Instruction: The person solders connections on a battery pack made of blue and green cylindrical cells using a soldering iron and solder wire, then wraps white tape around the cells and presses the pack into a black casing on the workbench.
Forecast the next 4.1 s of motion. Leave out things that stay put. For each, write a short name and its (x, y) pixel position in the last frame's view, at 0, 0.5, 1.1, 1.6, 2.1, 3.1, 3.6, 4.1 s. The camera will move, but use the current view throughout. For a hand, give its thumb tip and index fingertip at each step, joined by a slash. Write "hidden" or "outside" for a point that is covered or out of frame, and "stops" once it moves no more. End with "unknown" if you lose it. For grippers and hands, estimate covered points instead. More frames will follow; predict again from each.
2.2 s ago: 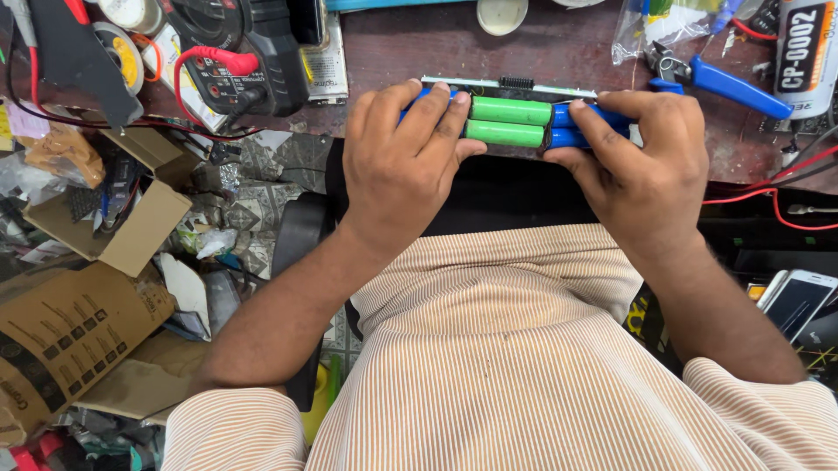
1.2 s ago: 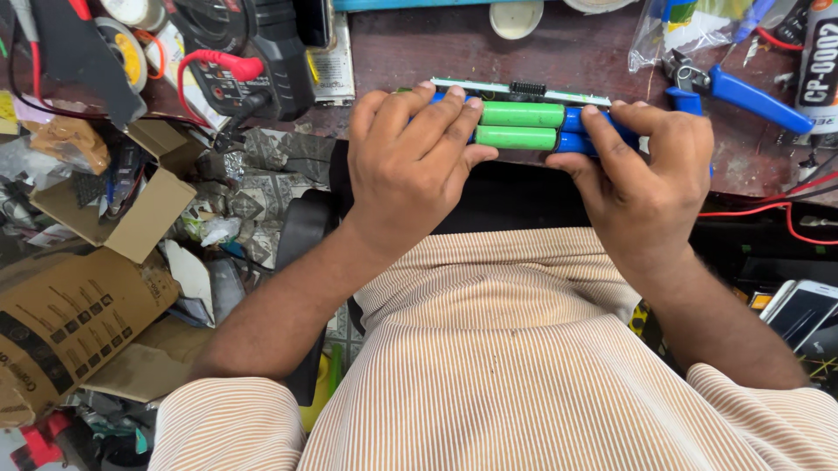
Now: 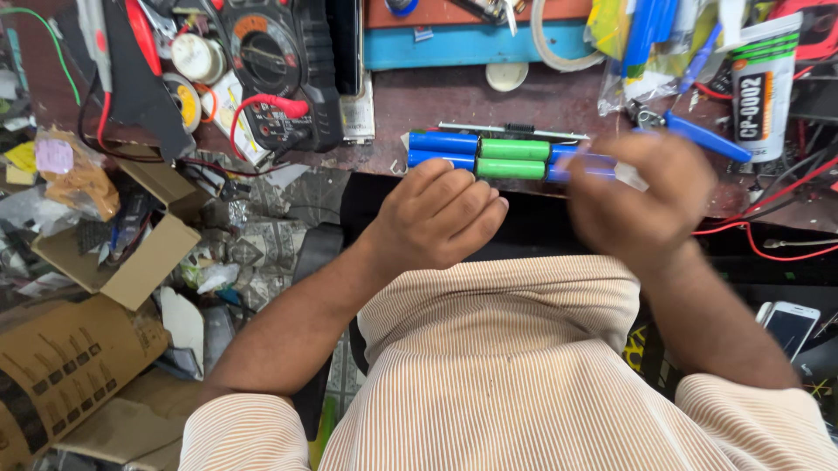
black battery casing: hidden hidden (495, 175) (503, 218) (539, 227) (488, 210) hidden hidden
short white tape strip: hidden hidden (496, 251) (487, 283) (525, 261) (602, 217) (625, 220) (579, 211)
left hand: (496, 200)/(498, 198) (479, 197)/(482, 201) (450, 216)/(496, 181) (478, 278)/(482, 209) (508, 303)/(504, 224) (490, 268)/(477, 190) unknown

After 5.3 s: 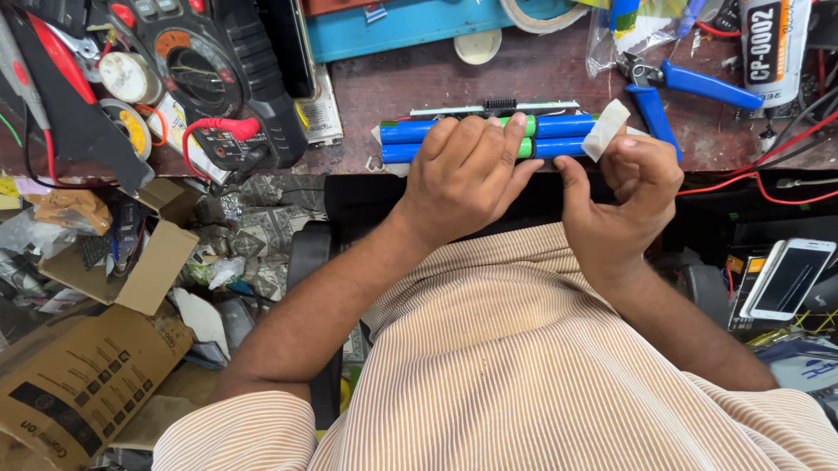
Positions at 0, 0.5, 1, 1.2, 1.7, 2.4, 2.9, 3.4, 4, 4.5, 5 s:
blue and green battery pack: (498, 137) (499, 140) (507, 152) (510, 153) (511, 138) (511, 131) (510, 133) (509, 128) (509, 137) (499, 142) (495, 143)
short white tape strip: (605, 130) (605, 129) (654, 55) (618, 39) (582, 54) (564, 58) (561, 62) (545, 71) (560, 56) (507, 64) (475, 24)
left hand: (536, 161)/(520, 113) (536, 165)/(522, 116) (440, 156)/(445, 103) (413, 109)/(438, 83) (439, 124)/(491, 68) (457, 143)/(488, 87) (445, 108)/(475, 78) (466, 102)/(470, 86) (451, 93)/(455, 84) (443, 99)/(434, 93) (444, 93)/(418, 100)
right hand: (563, 159)/(625, 149) (563, 160)/(626, 141) (681, 134)/(716, 77) (713, 95)/(677, 43) (730, 125)/(634, 47) (720, 130)/(613, 38) (717, 132)/(611, 42) (705, 136)/(588, 51) (672, 122)/(604, 43) (495, 151)/(505, 129) (486, 140)/(481, 116)

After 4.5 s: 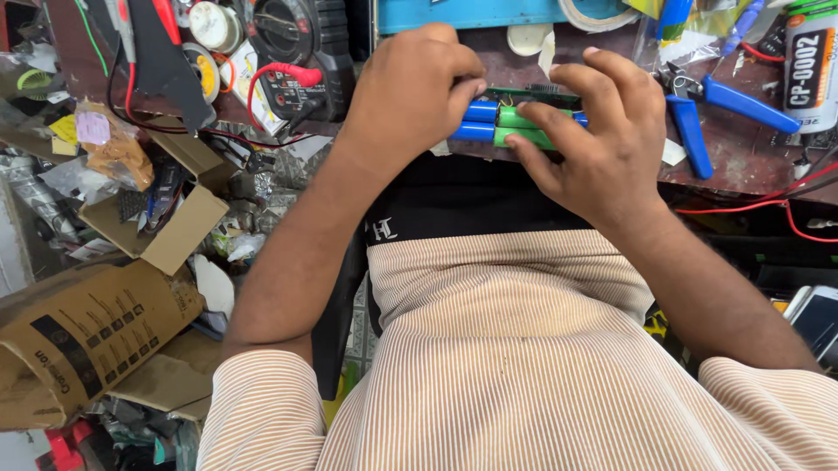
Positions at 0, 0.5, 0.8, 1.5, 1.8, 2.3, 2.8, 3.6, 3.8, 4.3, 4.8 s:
short white tape strip: (546, 54) (521, 12) (523, 14) (526, 17) (525, 23) hidden hidden hidden hidden hidden hidden
left hand: (481, 82)/(473, 75) (482, 75)/(457, 78) (480, 71)/(461, 77) (498, 126)/(475, 90) (497, 153)/(474, 89) (490, 156)/(475, 96) (488, 155)/(470, 97) (481, 150)/(468, 98) (477, 148)/(469, 95) (480, 152)/(471, 96) (488, 157)/(468, 104)
right hand: (522, 138)/(535, 116) (515, 125)/(514, 100) (512, 124)/(516, 106) (514, 125)/(518, 106) (511, 123)/(517, 108) (512, 127)/(511, 111) (520, 128)/(519, 106) (525, 130)/(526, 107) (526, 130)/(526, 108) (528, 131)/(519, 112) (525, 136)/(521, 121)

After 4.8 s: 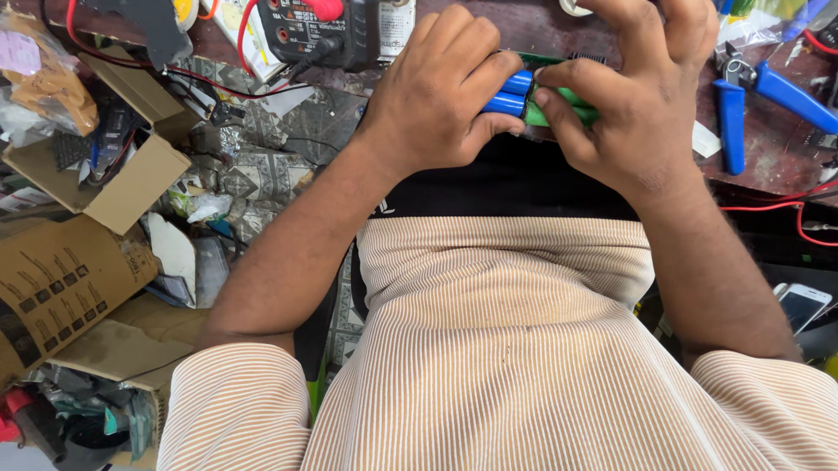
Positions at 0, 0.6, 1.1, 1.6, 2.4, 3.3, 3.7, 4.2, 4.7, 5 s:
blue and green battery pack: (562, 106) (567, 107) (579, 105) (581, 105) (580, 103) (573, 98) (573, 96) (578, 102) (589, 101) (585, 101)
short white tape strip: hidden hidden (719, 82) (717, 87) (643, 124) (610, 118) (611, 117) (616, 117) (629, 107) (627, 108)
left hand: (516, 132)/(503, 68) (518, 137)/(506, 71) (533, 140)/(525, 67) (538, 139)/(532, 70) (604, 143)/(604, 78) (571, 136)/(612, 86) (576, 139)/(612, 87) (579, 137)/(615, 90) (613, 146)/(617, 89) (600, 150)/(613, 85)
right hand: (559, 112)/(558, 95) (604, 76)/(635, 53) (637, 138)/(708, 116) (631, 140)/(701, 120) (641, 137)/(684, 116) (608, 124)/(665, 113) (607, 126)/(663, 113) (598, 121)/(641, 122) (651, 146)/(702, 144) (716, 149)/(743, 134)

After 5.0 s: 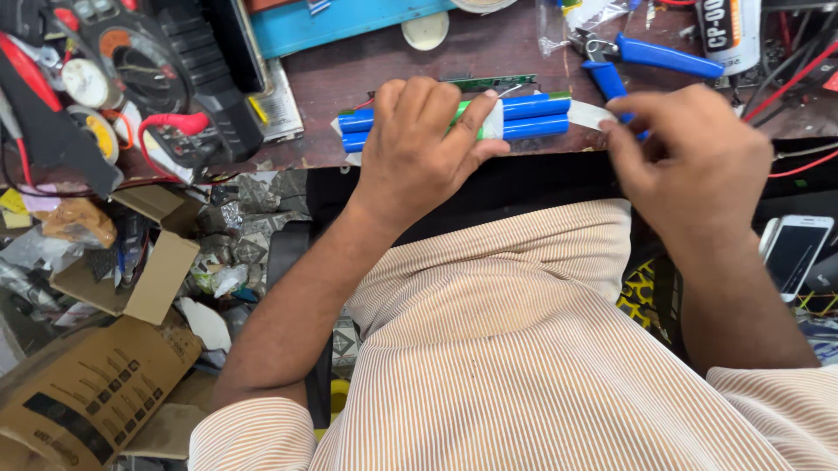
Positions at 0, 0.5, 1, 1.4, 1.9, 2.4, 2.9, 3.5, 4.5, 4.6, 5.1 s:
blue and green battery pack: (456, 123) (449, 131) (449, 131) (449, 131) (436, 122) (439, 121) stops
short white tape strip: (492, 119) (487, 126) (487, 126) (487, 126) (477, 112) stops
long white tape strip: (591, 115) (594, 113) (595, 114) (585, 112) (584, 74) (661, 92) (497, 243) (446, 243) (545, 123) (547, 121) (553, 124)
left hand: (504, 154)/(490, 95) (506, 154)/(516, 115) (497, 230)/(491, 208) (489, 230)/(482, 201) (483, 214)/(476, 207) (478, 156)/(470, 114) (481, 228)/(484, 218) (435, 231)/(434, 210) (376, 145)/(341, 112) stops
right hand: (609, 123)/(624, 105) (606, 146)/(614, 122) (614, 139)/(621, 127) (608, 116)/(620, 118) (609, 66)/(636, 58) (701, 83)/(731, 88) (531, 260)/(519, 250) (468, 247)/(464, 229) (549, 143)/(553, 138) (549, 143)/(553, 140) (561, 142)/(563, 133)

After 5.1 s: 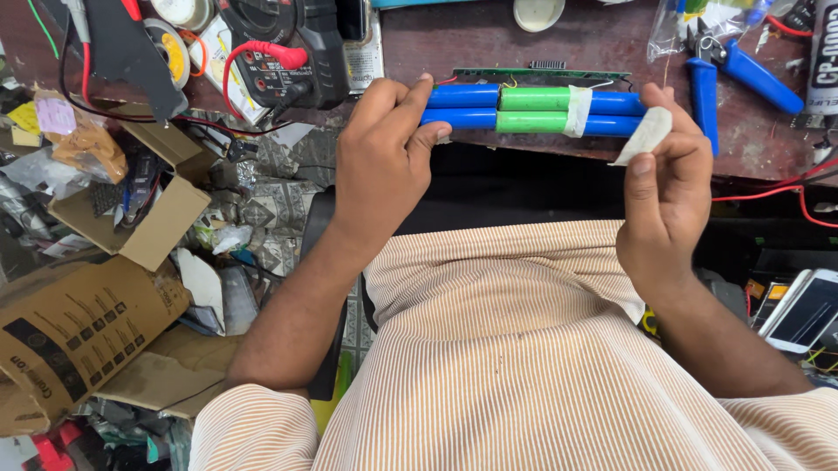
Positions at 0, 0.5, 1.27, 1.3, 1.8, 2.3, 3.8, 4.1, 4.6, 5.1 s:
blue and green battery pack: (534, 110) (537, 116) (538, 110) (537, 109) (534, 108) (536, 111) (537, 133) (538, 134) (555, 119) (551, 111)
short white tape strip: (577, 111) (578, 118) (579, 112) (579, 113) (576, 110) (577, 113) (578, 113) (584, 109) (595, 102) (595, 109)
long white tape strip: (646, 135) (517, 170) (495, 123) (495, 123) (492, 121) (493, 115) (500, 144) (502, 138) (505, 127) (508, 117)
left hand: (446, 125)/(431, 80) (513, 161)/(491, 126) (501, 91)/(485, 90) (501, 91)/(485, 90) (502, 92)/(489, 81) (503, 147)/(497, 82) (488, 140)/(488, 120) (489, 135)/(489, 115) (502, 114)/(516, 85) (518, 145)/(519, 82)
right hand: (648, 154)/(649, 146) (527, 194)/(521, 193) (490, 147)/(477, 146) (490, 147)/(477, 146) (491, 148)/(481, 156) (498, 152)/(484, 164) (562, 148)/(568, 108) (578, 153)/(575, 107) (574, 131)/(592, 97) (596, 142)/(623, 94)

